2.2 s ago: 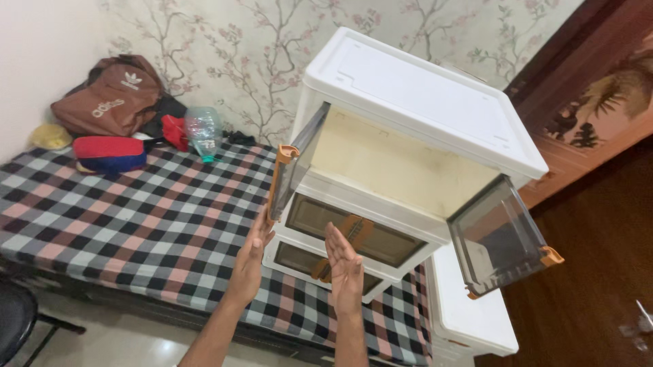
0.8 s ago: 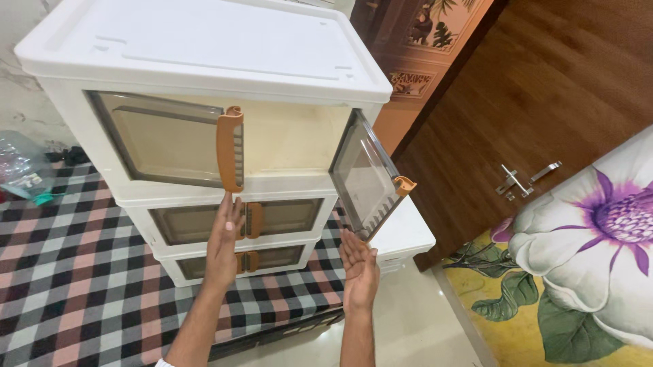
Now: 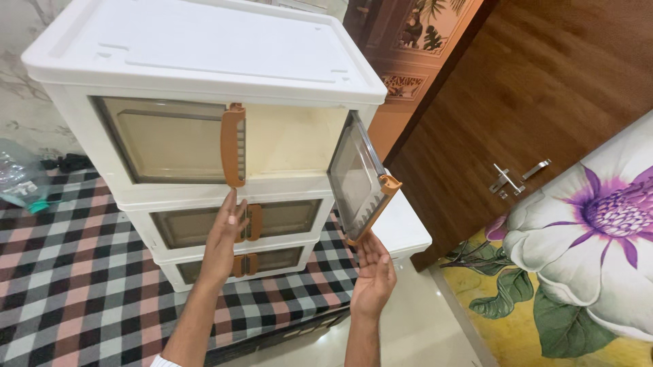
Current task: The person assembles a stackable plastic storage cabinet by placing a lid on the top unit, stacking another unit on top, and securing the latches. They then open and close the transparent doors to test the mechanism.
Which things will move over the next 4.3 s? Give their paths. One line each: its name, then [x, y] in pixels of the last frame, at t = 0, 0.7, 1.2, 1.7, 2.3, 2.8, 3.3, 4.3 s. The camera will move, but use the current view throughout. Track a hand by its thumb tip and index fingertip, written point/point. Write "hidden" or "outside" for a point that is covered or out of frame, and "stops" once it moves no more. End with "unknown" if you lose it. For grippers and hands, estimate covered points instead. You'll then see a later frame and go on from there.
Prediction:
tinted transparent cabinet door with orange handle: [359, 177] [323, 167] [300, 150] [295, 139] stops
left hand: [231, 214]/[232, 190] [199, 225]/[209, 204] [195, 204]/[211, 190] [197, 189]/[214, 176] [197, 181]/[217, 173] [205, 175]/[222, 165] [220, 165]/[211, 157] [226, 165]/[224, 168]
right hand: [389, 255]/[372, 234] [327, 243]/[319, 225] [287, 216]/[283, 202] [262, 199]/[255, 184] [261, 184]/[254, 171] [261, 181]/[252, 171] [251, 175]/[254, 173] [257, 165]/[261, 156]

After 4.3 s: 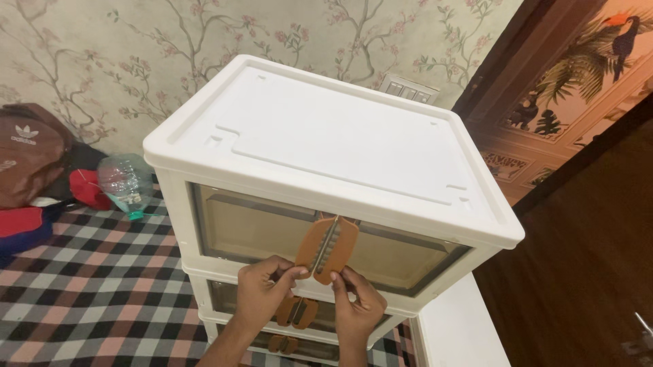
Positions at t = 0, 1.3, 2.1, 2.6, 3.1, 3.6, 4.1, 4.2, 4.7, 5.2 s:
tinted transparent cabinet door with orange handle: [258, 231] [269, 223] [269, 223] [269, 223] [269, 223] [269, 223] hidden hidden hidden hidden
left hand: [300, 269]/[298, 271] [287, 270]/[287, 262] outside/[265, 339] outside outside outside outside outside [466, 361]/[465, 351] [461, 337]/[455, 333]
right hand: [335, 274]/[341, 265] [337, 291]/[350, 271] outside outside outside outside outside outside outside outside

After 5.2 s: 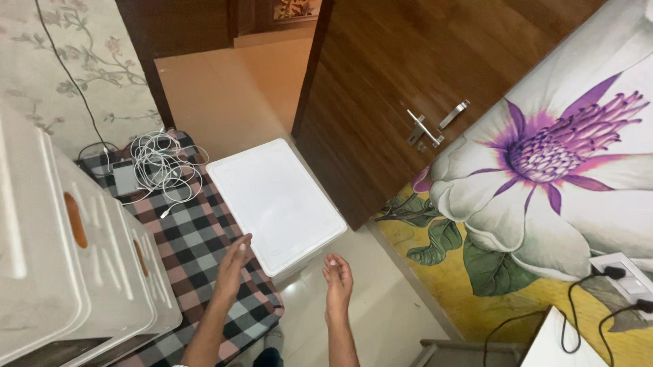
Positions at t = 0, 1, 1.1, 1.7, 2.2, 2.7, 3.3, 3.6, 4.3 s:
white rectangular plastic lid: [276, 206] [276, 206] [276, 206] [276, 206] [278, 207] [292, 201] [294, 207] [295, 229] [308, 354]
left hand: [241, 245]/[248, 237] [263, 233]/[250, 230] [266, 232]/[251, 227] [267, 237]/[254, 228] [262, 254]/[250, 245] [266, 251]/[261, 232] [253, 284]/[252, 252] [239, 312]/[244, 278] outside
right hand: [334, 263]/[333, 255] [318, 237]/[323, 240] [315, 234]/[320, 241] [314, 230]/[315, 238] [314, 240]/[319, 240] [315, 253]/[319, 251] [314, 274]/[311, 272] [323, 278]/[316, 273] outside

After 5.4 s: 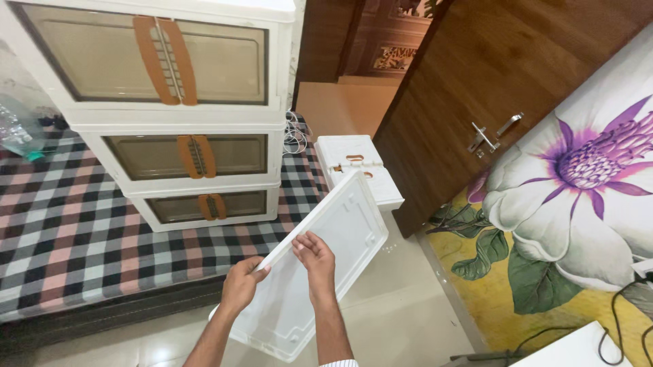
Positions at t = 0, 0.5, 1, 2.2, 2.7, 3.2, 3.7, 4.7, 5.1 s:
white rectangular plastic lid: [306, 267] [226, 270] [127, 281] outside outside outside outside outside outside
left hand: [269, 265]/[268, 263] [194, 281]/[186, 281] [73, 309]/[71, 308] outside outside outside outside outside outside
right hand: [303, 246]/[307, 231] [216, 261]/[224, 243] [124, 275]/[131, 265] outside outside outside outside outside outside

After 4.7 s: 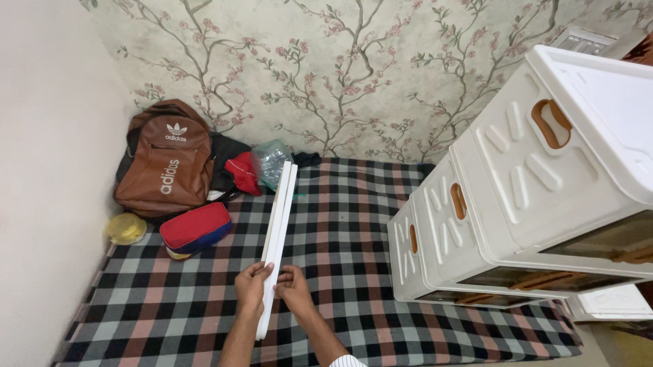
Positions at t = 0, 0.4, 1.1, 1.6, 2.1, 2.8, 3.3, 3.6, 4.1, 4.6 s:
white rectangular plastic lid: [273, 245] [270, 243] [255, 240] [257, 238] [273, 230] [291, 245] [281, 254] [276, 258] [268, 255] [254, 246]
white rectangular plastic frame: [282, 247] [283, 246] [282, 248] [282, 244] [297, 230] [305, 249] [291, 261] [290, 260] [301, 261] [297, 251]
left hand: [271, 263]/[268, 261] [271, 261]/[269, 258] [246, 254]/[239, 253] [249, 258]/[246, 255] [273, 284]/[269, 271] [287, 320]/[283, 298] [293, 267]/[275, 243] [286, 272]/[271, 245] [276, 276]/[259, 250] [262, 278]/[242, 252]
right hand: [275, 288]/[282, 268] [277, 286]/[281, 271] [300, 285]/[300, 275] [297, 291]/[298, 283] [294, 281]/[297, 266] [332, 250]/[311, 246] [296, 279]/[289, 262] [291, 291]/[285, 266] [299, 286]/[299, 273] [310, 278]/[308, 262]

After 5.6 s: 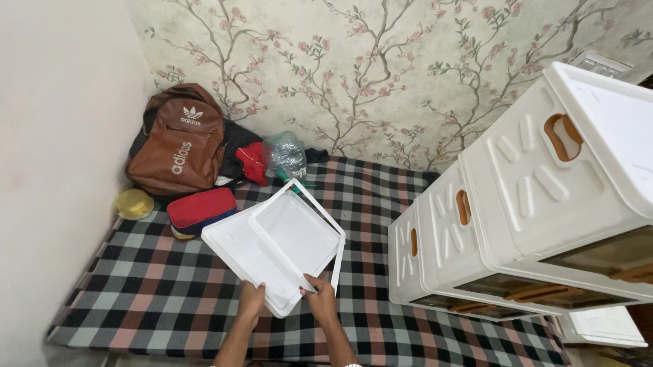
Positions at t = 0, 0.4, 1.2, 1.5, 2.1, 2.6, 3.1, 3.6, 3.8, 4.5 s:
white rectangular plastic frame: [298, 236] [296, 247] [297, 253] [296, 252] [301, 261] [301, 261] [301, 261] [301, 261] hidden hidden
left hand: [265, 282]/[255, 280] [256, 271]/[262, 279] [286, 279]/[290, 287] [295, 282]/[284, 285] [379, 318]/[367, 292] outside outside outside outside outside
right hand: [302, 290]/[303, 274] [303, 295]/[298, 279] [330, 304]/[327, 287] [354, 300]/[349, 298] outside/[448, 347] outside outside outside outside outside

